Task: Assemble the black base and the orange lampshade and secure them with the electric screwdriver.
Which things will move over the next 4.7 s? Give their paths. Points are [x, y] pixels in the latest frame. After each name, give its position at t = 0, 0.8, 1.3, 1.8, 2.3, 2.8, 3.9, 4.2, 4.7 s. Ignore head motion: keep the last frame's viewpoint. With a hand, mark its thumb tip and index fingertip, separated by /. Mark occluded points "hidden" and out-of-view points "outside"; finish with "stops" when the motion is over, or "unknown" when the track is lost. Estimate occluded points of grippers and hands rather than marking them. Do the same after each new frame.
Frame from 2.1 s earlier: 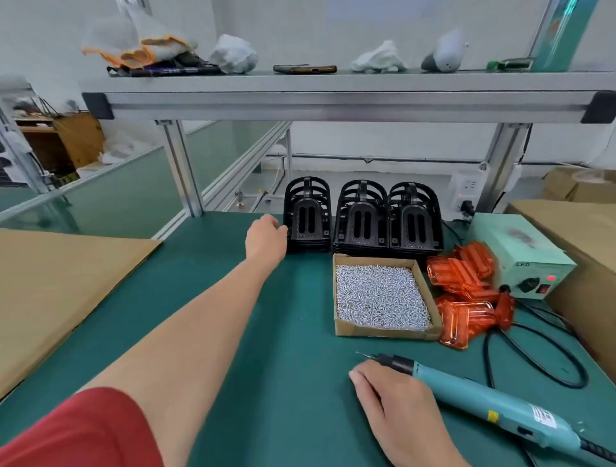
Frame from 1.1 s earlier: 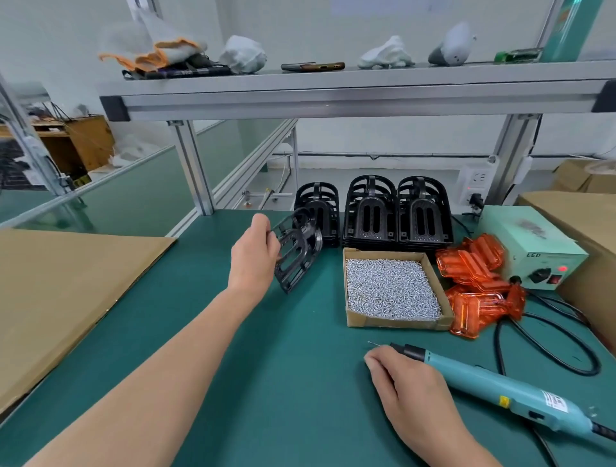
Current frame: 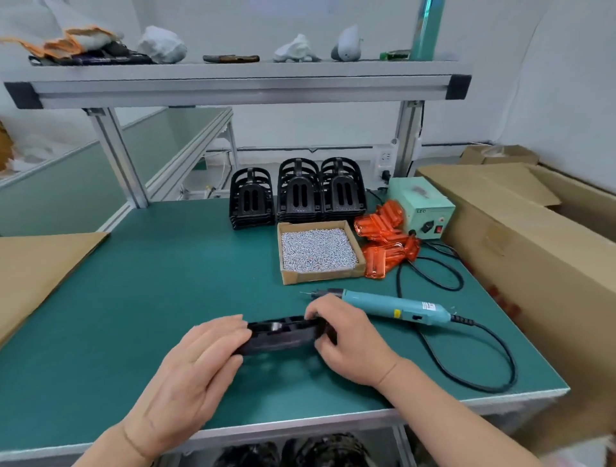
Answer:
black plastic base: [279, 334] [278, 351] [280, 346] [285, 336] [283, 343] stops
orange lampshade: hidden [377, 261] [379, 242] [290, 274] [274, 283] [268, 283] [264, 299] [261, 307] [266, 334]
left hand: [237, 353]/[248, 330] [270, 385]/[262, 311] [275, 386]/[252, 298] [272, 342]/[248, 283] [269, 304]/[266, 277] [262, 304]/[257, 279] [252, 303]/[255, 282] [247, 311]/[246, 296] [251, 340]/[252, 325]
right hand: [325, 332]/[310, 319] [383, 256]/[398, 251] [377, 244]/[383, 238] [306, 284]/[292, 276] [284, 290]/[274, 290] [292, 283]/[292, 268] [275, 301]/[278, 297] [284, 308]/[280, 304] [280, 324]/[278, 324]

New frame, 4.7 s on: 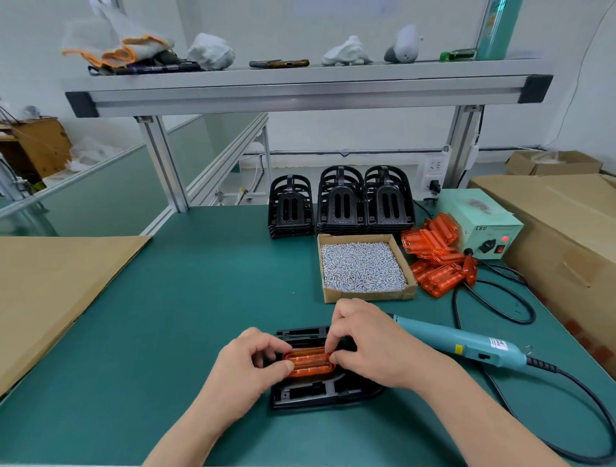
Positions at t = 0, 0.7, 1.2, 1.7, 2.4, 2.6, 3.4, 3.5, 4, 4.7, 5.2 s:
black plastic base: [327, 374] [327, 374] [327, 374] [329, 371] [341, 373] [347, 377] stops
orange lampshade: [309, 362] [308, 356] [308, 370] [312, 369] [312, 369] [322, 370] stops
teal electric screwdriver: [452, 343] [452, 343] [452, 343] [452, 343] [447, 329] [465, 314] [483, 261] [475, 263] [429, 237] [406, 238] [399, 224]
left hand: [291, 365]/[293, 350] [280, 366]/[285, 348] [287, 370]/[294, 356] [308, 394]/[303, 343] [320, 397]/[313, 339] [326, 379]/[321, 322] [321, 297]/[321, 303] [318, 300]/[318, 307] [337, 293]/[339, 284] [325, 280]/[341, 280] [331, 316]/[339, 295]
right hand: [324, 351]/[321, 351] [323, 349]/[322, 351] [319, 357]/[323, 358] [364, 326]/[359, 314] [427, 318]/[419, 323] [445, 310]/[440, 309] [471, 267]/[483, 250] [463, 260]/[467, 260] [423, 224]/[426, 229] [390, 227]/[389, 226] [375, 213]/[385, 215]

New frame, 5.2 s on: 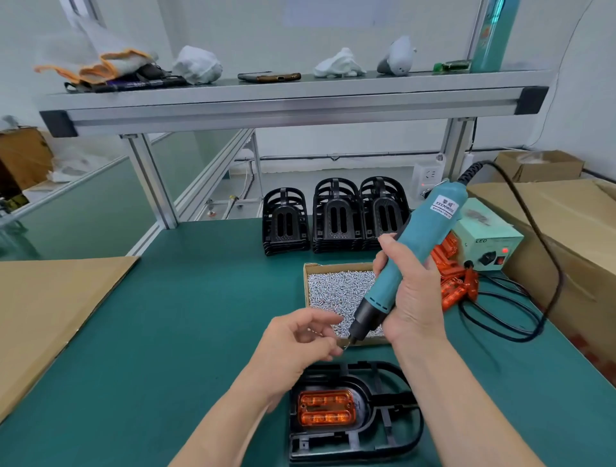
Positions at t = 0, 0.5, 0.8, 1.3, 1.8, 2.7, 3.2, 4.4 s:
teal electric screwdriver: [409, 258] [416, 261] [417, 267] [404, 270] [408, 277] [421, 293] [413, 301] [435, 252]
small silver screw: [343, 349] [337, 357] [337, 367] hidden hidden [357, 405] [356, 409] hidden
left hand: [334, 345]/[342, 322] [338, 367]/[343, 334] [343, 374]/[347, 340] [339, 380]/[349, 342] [332, 382]/[340, 344] outside/[320, 350] stops
right hand: [377, 236]/[389, 238] [382, 237]/[393, 247] [379, 242]/[389, 257] [358, 253]/[371, 265] [365, 259]/[379, 274] [378, 276]/[391, 286] [370, 284]/[380, 292] [391, 238]/[400, 244]

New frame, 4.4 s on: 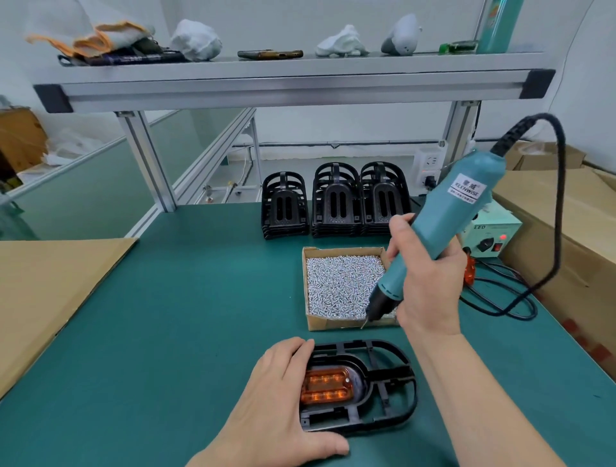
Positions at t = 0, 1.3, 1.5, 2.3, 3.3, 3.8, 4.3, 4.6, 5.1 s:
teal electric screwdriver: [435, 231] [438, 251] [443, 251] [411, 253] [389, 258] [363, 273] [342, 281] [325, 281] [319, 282]
small silver screw: hidden hidden hidden [321, 342] [306, 352] hidden hidden hidden hidden
left hand: [351, 452]/[317, 330] [337, 301]/[337, 304] [336, 303]/[339, 302] [321, 351]/[322, 341] [303, 356]/[310, 318] [331, 455]/[285, 321] [325, 440]/[274, 316] [328, 436]/[280, 314] [328, 429]/[287, 314]
right hand: [392, 218]/[400, 224] [411, 226]/[419, 241] [417, 224]/[425, 239] [383, 225]/[391, 246] [362, 232]/[370, 248] [328, 256]/[340, 273] [306, 269]/[315, 283] [286, 277]/[297, 283] [282, 283]/[299, 295]

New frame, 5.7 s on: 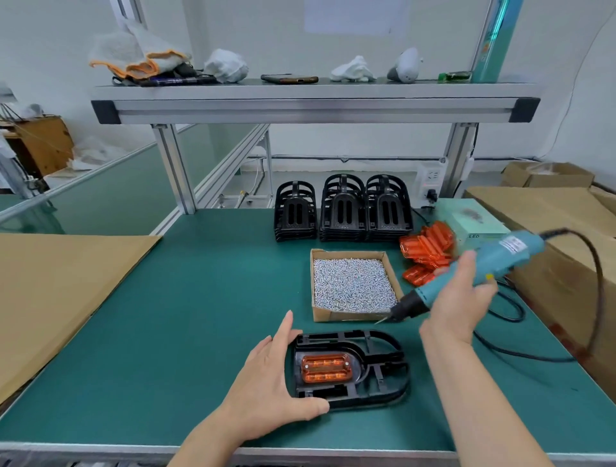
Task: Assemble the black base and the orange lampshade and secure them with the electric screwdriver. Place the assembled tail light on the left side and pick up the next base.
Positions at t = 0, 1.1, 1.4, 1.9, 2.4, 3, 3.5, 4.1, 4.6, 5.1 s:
black plastic base: [350, 369] [329, 344] [314, 319] [269, 275] [212, 260] [197, 259] [194, 246] [192, 239] [188, 234] [201, 239]
orange lampshade: [326, 368] [309, 348] [285, 327] [249, 270] [197, 254] [183, 255] [180, 245] [180, 236] [177, 230] [195, 230]
teal electric screwdriver: [467, 274] [473, 313] stops
left hand: [328, 403]/[287, 305] [305, 365]/[270, 302] [266, 302]/[263, 292] [254, 295]/[263, 311] [204, 274]/[207, 277] [201, 271]/[198, 278] [227, 266]/[200, 250] [220, 259]/[197, 250] [218, 251]/[197, 255] [205, 252]/[183, 258]
right hand: [469, 251]/[468, 264] [398, 343]/[373, 313] [357, 327]/[359, 305] [305, 282]/[311, 289] [266, 293]/[268, 279] [273, 293]/[269, 286] [271, 297]/[263, 290] stops

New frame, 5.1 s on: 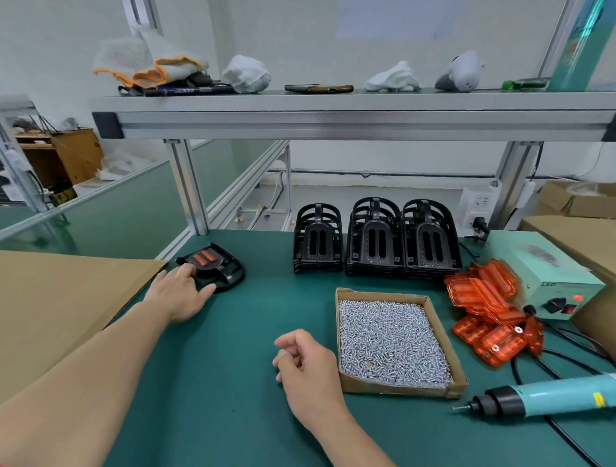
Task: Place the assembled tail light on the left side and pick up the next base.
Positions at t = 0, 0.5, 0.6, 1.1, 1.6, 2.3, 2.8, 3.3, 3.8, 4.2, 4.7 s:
black plastic base: [210, 268] [178, 269] [178, 269] [185, 267] stops
orange lampshade: [204, 257] [168, 261] [169, 261] [175, 261] stops
black plastic base: hidden hidden hidden hidden [319, 234] [322, 233] [319, 234] [310, 258] [303, 268] [304, 269] [296, 293]
short stack of black bases: [318, 239] [318, 239] [318, 239] [318, 239] [318, 239] [318, 239] [318, 239] [327, 231] [325, 235] [325, 237] [322, 254]
left hand: [212, 283]/[189, 287] [196, 279]/[161, 281] [197, 277]/[163, 281] [205, 276]/[178, 288] [308, 268]/[310, 244] [303, 243]/[288, 243] [292, 256]/[301, 248] [315, 222]/[297, 225] [321, 227]/[318, 232] [322, 231]/[323, 228] [318, 246]/[314, 234]
right hand: [284, 353]/[274, 347] [284, 354]/[273, 348] [284, 353]/[272, 347] [284, 354]/[273, 347] [286, 354]/[273, 348] [283, 352]/[272, 350] [288, 350]/[280, 334] [292, 348]/[284, 332] [303, 328]/[287, 330] [299, 329]/[283, 330] [297, 330]/[284, 330]

